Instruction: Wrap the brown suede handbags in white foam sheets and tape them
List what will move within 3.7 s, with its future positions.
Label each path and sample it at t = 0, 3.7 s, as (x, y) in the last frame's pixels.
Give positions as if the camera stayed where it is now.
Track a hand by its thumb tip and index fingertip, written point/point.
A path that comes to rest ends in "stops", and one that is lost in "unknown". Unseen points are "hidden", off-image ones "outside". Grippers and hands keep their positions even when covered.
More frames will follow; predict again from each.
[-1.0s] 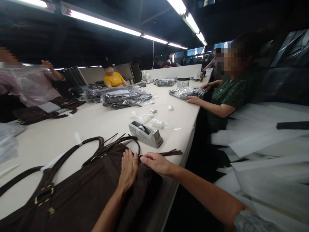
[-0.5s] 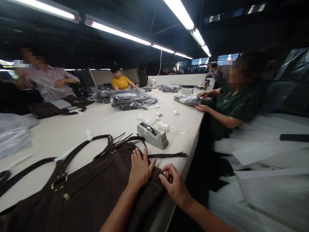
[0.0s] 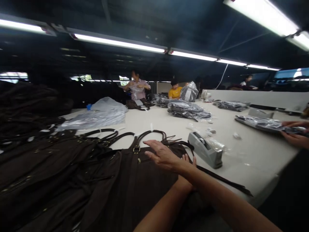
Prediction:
brown suede handbag: (140, 190) (158, 180)
left hand: (200, 175)/(194, 159) (108, 198)/(116, 198)
right hand: (149, 154)/(145, 145) (135, 164)/(135, 171)

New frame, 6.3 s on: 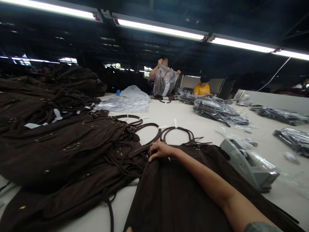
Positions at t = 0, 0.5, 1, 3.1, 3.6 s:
brown suede handbag: (183, 193) (186, 193) (186, 186) (189, 172) (187, 183)
right hand: (149, 162)/(151, 157) (144, 161)/(146, 155) (140, 161)/(140, 150) (218, 161)/(213, 151) (208, 161)/(210, 151)

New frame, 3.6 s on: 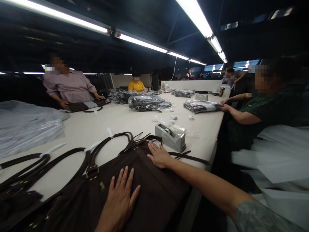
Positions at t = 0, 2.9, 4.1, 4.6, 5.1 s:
brown suede handbag: (133, 197) (129, 215) (129, 179) stops
left hand: (137, 189)/(134, 170) outside/(113, 231) (159, 192)/(156, 171) (159, 194)/(156, 171) (159, 190)/(156, 171)
right hand: (148, 156)/(148, 145) (167, 212)/(152, 198) unknown

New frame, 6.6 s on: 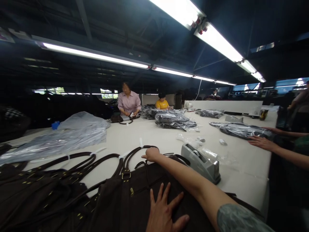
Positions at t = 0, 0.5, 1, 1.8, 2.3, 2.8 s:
brown suede handbag: (154, 197) (155, 201) (155, 196) (156, 199) (158, 188) (163, 192)
left hand: (188, 220)/(182, 194) (188, 219)/(183, 194) (187, 222)/(183, 196) (189, 217)/(182, 195) (180, 213)/(178, 194) (176, 209)/(177, 192)
right hand: (140, 160)/(145, 162) (136, 166)/(139, 166) (153, 162)/(149, 161) (143, 170)/(151, 170) (143, 167)/(146, 168) (194, 153)/(198, 152)

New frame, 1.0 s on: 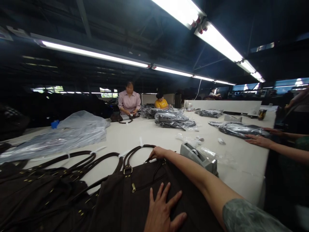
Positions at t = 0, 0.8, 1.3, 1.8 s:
brown suede handbag: (154, 193) (155, 196) (157, 185) (162, 189)
left hand: (186, 217)/(181, 193) (187, 212)/(181, 192) (178, 209)/(177, 192) (174, 205)/(176, 190)
right hand: (152, 160)/(149, 160) (143, 168)/(150, 168) (143, 165)/(145, 166) (193, 152)/(197, 150)

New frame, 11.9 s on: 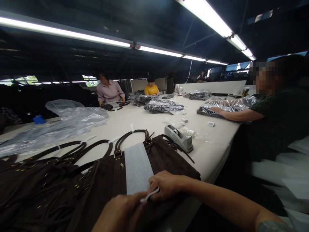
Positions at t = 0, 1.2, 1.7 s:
brown suede handbag: (140, 180) (133, 197) hidden
white foam sheet: (138, 171) (141, 192) (142, 190)
right hand: (153, 202)/(144, 197) outside (140, 180)/(148, 186)

